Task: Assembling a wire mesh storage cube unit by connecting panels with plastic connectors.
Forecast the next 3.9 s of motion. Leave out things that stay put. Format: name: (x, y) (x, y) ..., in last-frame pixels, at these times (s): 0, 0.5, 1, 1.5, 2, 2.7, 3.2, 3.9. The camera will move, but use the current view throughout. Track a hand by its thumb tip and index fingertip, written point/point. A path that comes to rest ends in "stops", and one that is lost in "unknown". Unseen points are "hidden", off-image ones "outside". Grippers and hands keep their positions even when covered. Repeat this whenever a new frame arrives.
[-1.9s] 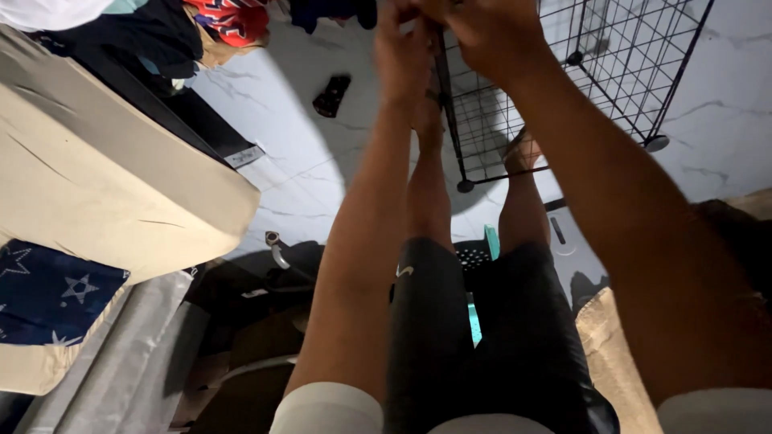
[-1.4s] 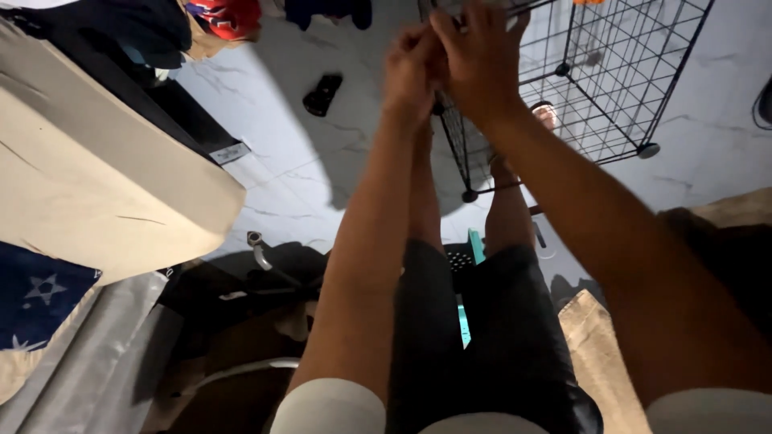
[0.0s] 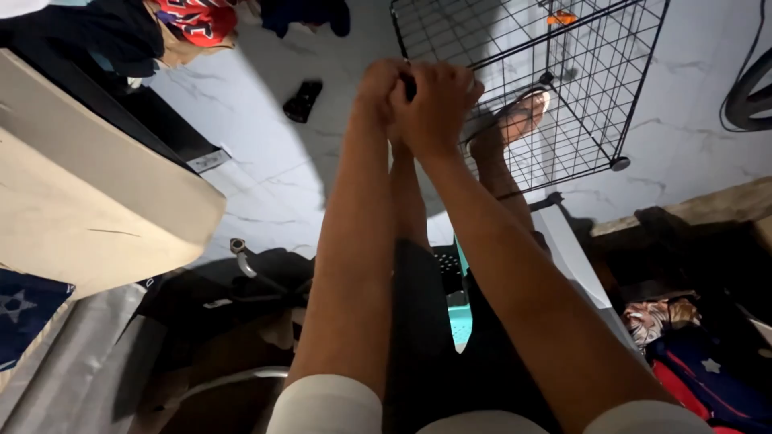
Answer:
black wire mesh cube: (533, 82) (536, 75) (539, 70) (536, 69) (539, 74) (513, 86) (526, 91) (573, 5)
round black plastic connector: (408, 87) (406, 76) (427, 98) (424, 99) (432, 104) (399, 111) (407, 120) (432, 74)
round black plastic connector: hidden hidden hidden hidden hidden (472, 217) (463, 212) (459, 100)
left hand: (406, 57)/(412, 62) (408, 66)/(415, 73) (423, 90)/(419, 86) (419, 81)/(422, 81) (423, 78)/(427, 83) (404, 88)/(402, 81) (414, 95)/(414, 96) (440, 75)/(447, 71)
right hand: (400, 83)/(414, 71) (403, 86)/(417, 70) (412, 94)/(436, 85) (411, 95)/(450, 76) (415, 95)/(448, 82) (561, 86)/(584, 72) (661, 5)/outside (720, 22)/outside

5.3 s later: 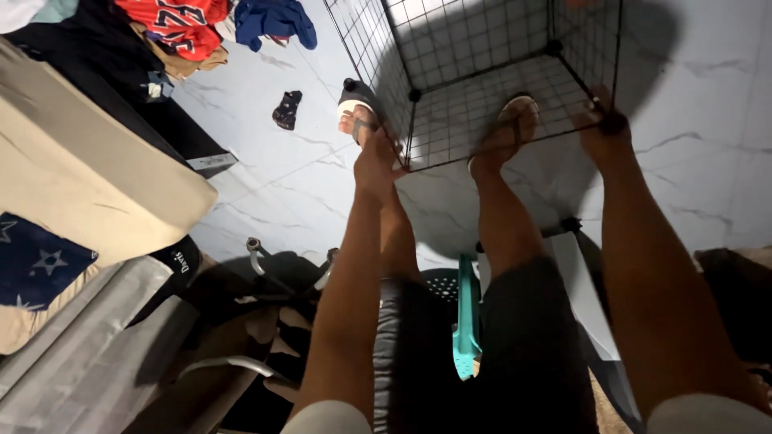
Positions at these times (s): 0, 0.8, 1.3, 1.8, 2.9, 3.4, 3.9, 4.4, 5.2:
black wire mesh cube: (489, 66) (460, 38) outside outside outside outside outside outside outside
round black plastic connector: (415, 95) (383, 65) (381, 31) outside hidden outside (395, 0) (409, 10) (390, 10)
left hand: (376, 139)/(387, 132) (369, 116)/(374, 106) (390, 103)/(416, 87) (490, 34)/(486, 19) outside outside outside outside outside
right hand: (584, 107)/(585, 97) (566, 41)/(563, 50) outside outside outside (451, 12)/(458, 2) (485, 11)/outside (480, 17)/outside (480, 9)/outside

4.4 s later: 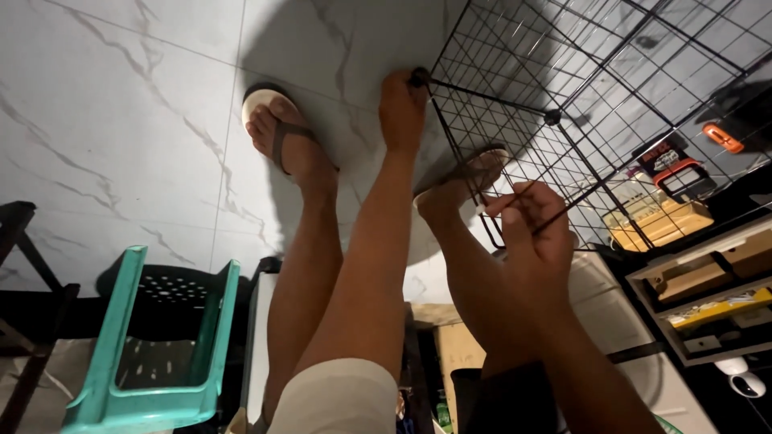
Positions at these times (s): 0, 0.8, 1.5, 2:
black wire mesh cube: (591, 115) (594, 130) (595, 120) (572, 115)
round black plastic connector: (419, 77) (419, 62) (405, 39) (370, 38)
left hand: (421, 85)/(407, 73) (420, 73)/(410, 47) (417, 44)/(405, 23) (400, 45)/(390, 21)
right hand: (509, 212)/(515, 186) (544, 231)/(560, 194) (477, 76)/(478, 46) (430, 44)/(425, 42)

